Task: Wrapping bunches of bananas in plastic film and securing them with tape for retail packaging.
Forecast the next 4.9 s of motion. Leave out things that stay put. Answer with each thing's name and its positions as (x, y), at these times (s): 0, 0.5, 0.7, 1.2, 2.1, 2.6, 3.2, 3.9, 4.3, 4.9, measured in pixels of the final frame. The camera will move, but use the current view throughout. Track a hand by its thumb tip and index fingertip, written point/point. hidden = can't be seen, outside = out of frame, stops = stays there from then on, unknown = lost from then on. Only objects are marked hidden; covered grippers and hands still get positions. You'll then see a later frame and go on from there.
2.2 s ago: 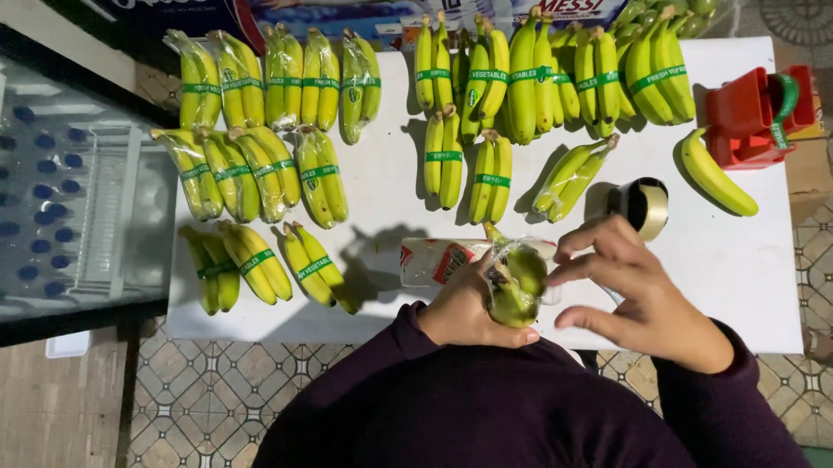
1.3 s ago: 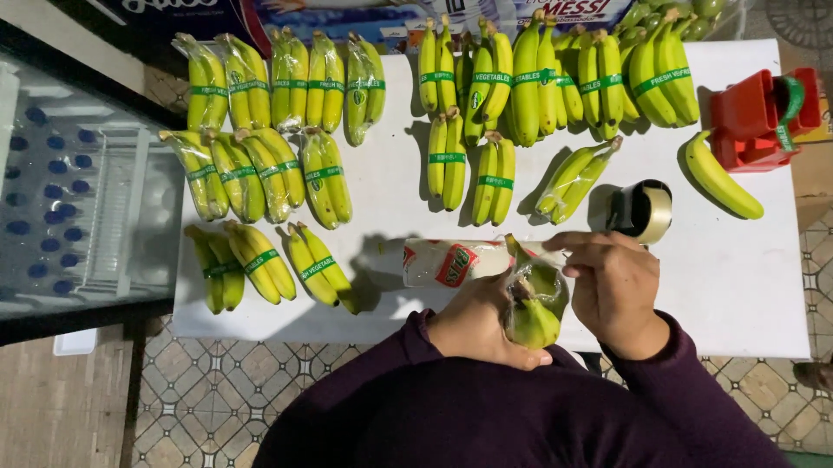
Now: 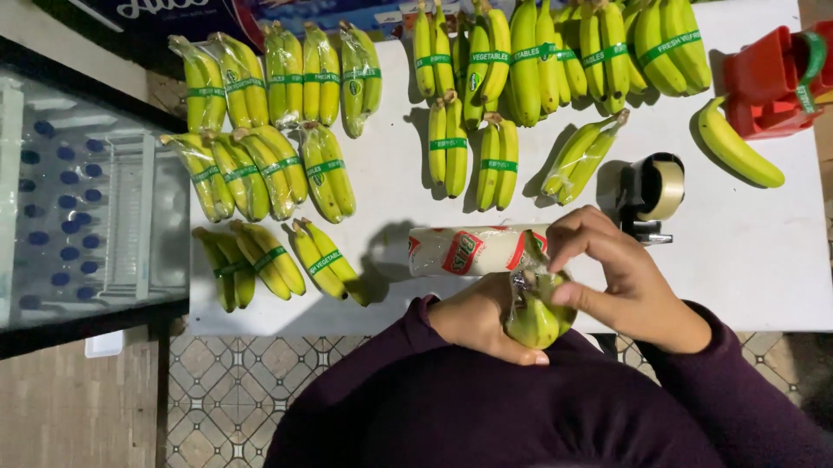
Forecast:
film-wrapped banana bunch with green band: (539, 309) (540, 311) (542, 312) (541, 309) (529, 288) (499, 259) (487, 257) (495, 263) (514, 298) (538, 323)
left hand: (546, 366)/(546, 320) (546, 364)/(543, 313) (546, 366)/(541, 317) (541, 367)/(544, 320) (531, 332)/(524, 241) (488, 286)/(482, 218) (479, 282)/(467, 218) (483, 301)/(475, 223) (499, 347)/(506, 249) (527, 383)/(542, 273)
right hand: (551, 288)/(553, 263) (561, 265)/(560, 268) (555, 250)/(559, 258) (534, 246)/(543, 257) (543, 222)/(536, 208) (678, 214)/(664, 222) (672, 214)/(674, 231) (669, 240)/(668, 256) (696, 245)/(696, 260) (580, 326)/(632, 331)

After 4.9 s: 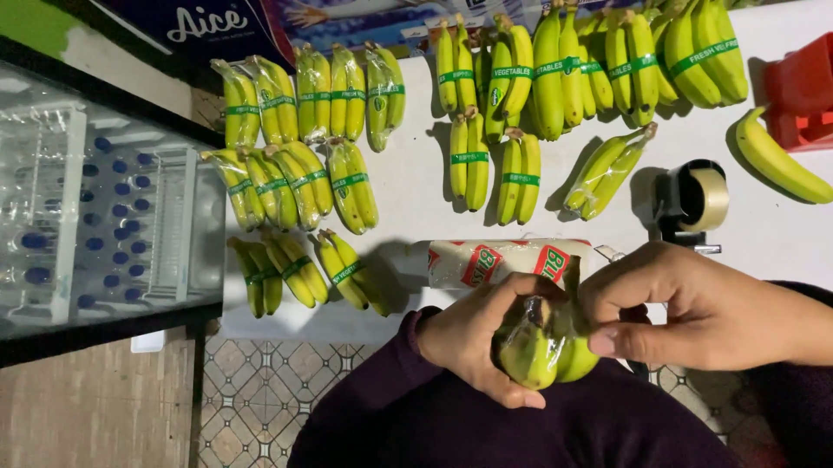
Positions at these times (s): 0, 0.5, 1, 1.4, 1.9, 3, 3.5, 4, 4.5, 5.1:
film-wrapped banana bunch with green band: (547, 343) (548, 351) (547, 362) (548, 356) (557, 268) (516, 274) (498, 270) (480, 246) (480, 235) (472, 239)
left hand: (536, 403)/(553, 292) (539, 408)/(556, 299) (538, 418)/(553, 313) (535, 410)/(529, 275) (510, 294)/(516, 250) (459, 230)/(489, 233) (436, 210)/(469, 187) (410, 235)/(396, 213) (421, 219)/(415, 212) (430, 214)/(395, 178)
right hand: (587, 349)/(642, 356) (576, 325)/(620, 326) (592, 324)/(598, 345) (575, 330)/(585, 334) (588, 251)/(587, 272) (528, 270)/(536, 212) (519, 278)/(492, 263) (493, 257)/(489, 245) (487, 255)/(479, 241) (478, 263)/(486, 240)

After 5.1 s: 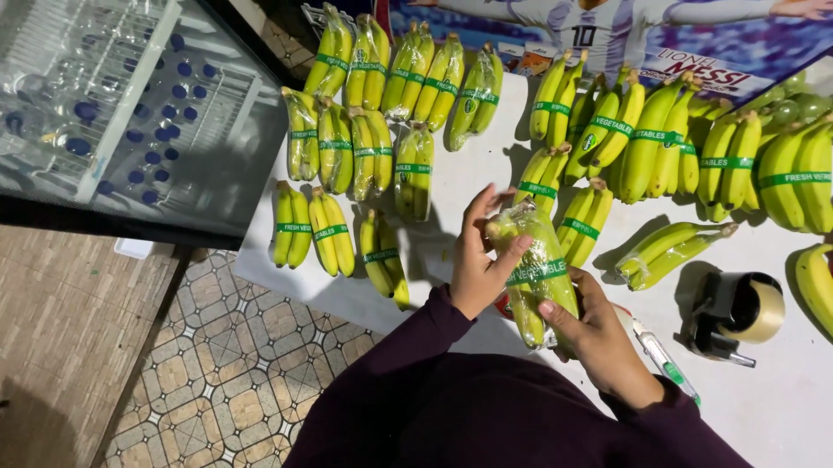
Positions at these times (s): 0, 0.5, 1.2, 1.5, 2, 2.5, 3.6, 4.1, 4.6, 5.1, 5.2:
film-wrapped banana bunch with green band: (535, 273) (540, 263) (451, 190) (456, 201) (447, 183) (443, 193) stops
pair of bananas with green band: (540, 185) (540, 185) (540, 185) (540, 185) (540, 185) (535, 191) (661, 401) (672, 390) (778, 413) stops
roll of plastic film with red logos: (505, 304) (505, 304) (505, 304) (505, 304) (505, 304) (505, 304) (573, 312) (590, 319) (601, 329) (583, 316) (582, 315)
white and green utility knife: (661, 359) (661, 359) (661, 359) (661, 359) (661, 359) (661, 359) (661, 359) (690, 365) (714, 366) stops
left hand: (524, 239)/(500, 191) (542, 261)/(515, 231) (475, 200)/(448, 179) (478, 213)/(446, 183) (458, 201)/(424, 161) (549, 222)/(510, 188) (595, 307)/(576, 296) (620, 305)/(614, 305) (645, 333)/(638, 331) (565, 314)/(555, 299) (558, 314)/(548, 299)
right hand: (543, 300)/(550, 279) (542, 292)/(551, 271) (649, 354)/(657, 336) (657, 397)/(662, 383) unknown

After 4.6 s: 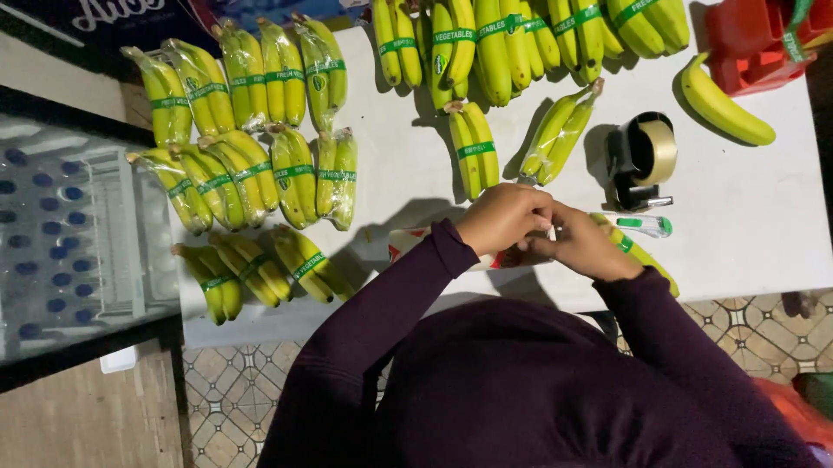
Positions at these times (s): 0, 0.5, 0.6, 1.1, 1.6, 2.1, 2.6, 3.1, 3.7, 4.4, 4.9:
pair of bananas with green band: (630, 248) (630, 248) (630, 248) (630, 248) (607, 252) (478, 196) (458, 252) (463, 272) (458, 264) (463, 249) (463, 249)
roll of plastic film with red logos: (471, 250) (469, 241) (470, 240) (470, 234) (464, 244) (466, 262) (433, 272) (447, 273) stops
left hand: (549, 223)/(543, 225) (483, 239)/(468, 230) (477, 242)/(463, 233) (501, 252)/(501, 248) (494, 276)/(501, 264) (517, 321)/(550, 321) (517, 327)/(550, 328) (464, 226)/(494, 213) (460, 204)/(438, 221) (463, 209)/(446, 205) (466, 200)/(447, 204)
right hand: (529, 248)/(528, 229) (522, 208)/(520, 210) (522, 208)/(519, 209) (538, 233)/(535, 226) (616, 288)/(628, 237) (497, 232)/(491, 181) (492, 279)/(467, 240) (493, 297)/(473, 265) (482, 276)/(468, 257) (546, 190)/(538, 195) (554, 165)/(537, 176)

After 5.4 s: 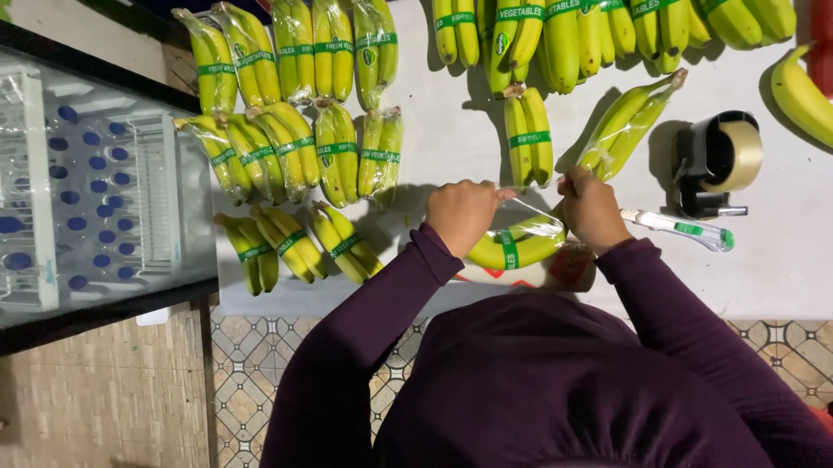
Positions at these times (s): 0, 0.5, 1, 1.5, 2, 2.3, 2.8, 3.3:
pair of bananas with green band: (509, 247) (507, 245) (503, 253) (511, 258) (508, 249) (507, 261) (511, 275) (511, 276)
left hand: (508, 198)/(479, 206) (470, 256)/(476, 226) (458, 223)/(455, 224) (435, 213)/(450, 221) (437, 225)/(455, 237) (439, 222)/(454, 238) (435, 222)/(448, 232) (426, 228)/(458, 229)
right hand: (565, 186)/(560, 188) (570, 192)/(570, 200) (564, 202)/(567, 207) (630, 210)/(610, 217) (618, 187)/(601, 200) (644, 222)/(625, 228) (575, 237)/(569, 243) (574, 242)/(568, 241)

